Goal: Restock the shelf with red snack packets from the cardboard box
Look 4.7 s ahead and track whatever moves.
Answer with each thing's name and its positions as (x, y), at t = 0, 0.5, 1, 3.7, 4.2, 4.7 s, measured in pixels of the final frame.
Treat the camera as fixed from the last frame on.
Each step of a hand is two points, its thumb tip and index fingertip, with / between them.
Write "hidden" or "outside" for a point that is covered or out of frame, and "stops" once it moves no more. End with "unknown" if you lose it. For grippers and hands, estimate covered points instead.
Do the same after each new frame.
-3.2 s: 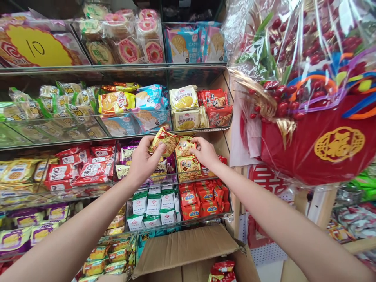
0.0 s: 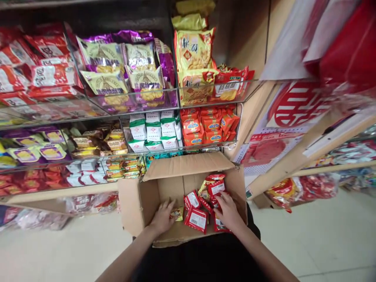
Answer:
left hand: (175, 218)/(175, 201) (177, 220)/(175, 212) (186, 221)/(184, 206) unknown
right hand: (217, 205)/(214, 196) (202, 192)/(203, 183) (190, 213)/(192, 206) unknown

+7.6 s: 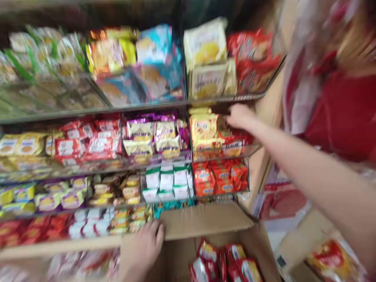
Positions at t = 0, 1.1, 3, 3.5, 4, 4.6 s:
red snack packet: (201, 271) outside hidden hidden (202, 272) outside
left hand: (159, 223)/(161, 223) outside unknown
right hand: (224, 116)/(228, 112) outside (218, 115)/(220, 112) (218, 117)/(221, 113) (231, 123)/(228, 122) outside/(228, 281)

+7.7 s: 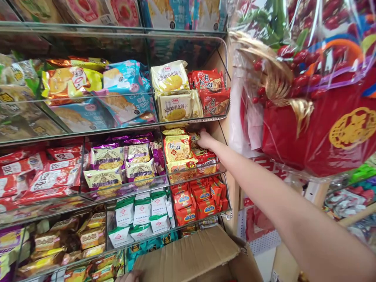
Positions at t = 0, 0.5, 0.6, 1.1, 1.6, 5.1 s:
right hand: (194, 142)/(198, 129) (197, 142)/(197, 127) (199, 142)/(196, 128) (203, 147)/(197, 141) outside outside

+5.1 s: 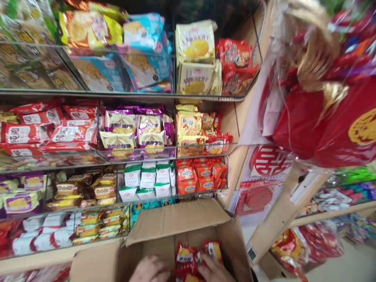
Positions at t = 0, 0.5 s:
left hand: outside/(168, 272) outside/(164, 281)
right hand: outside/(195, 268) outside/(213, 271)

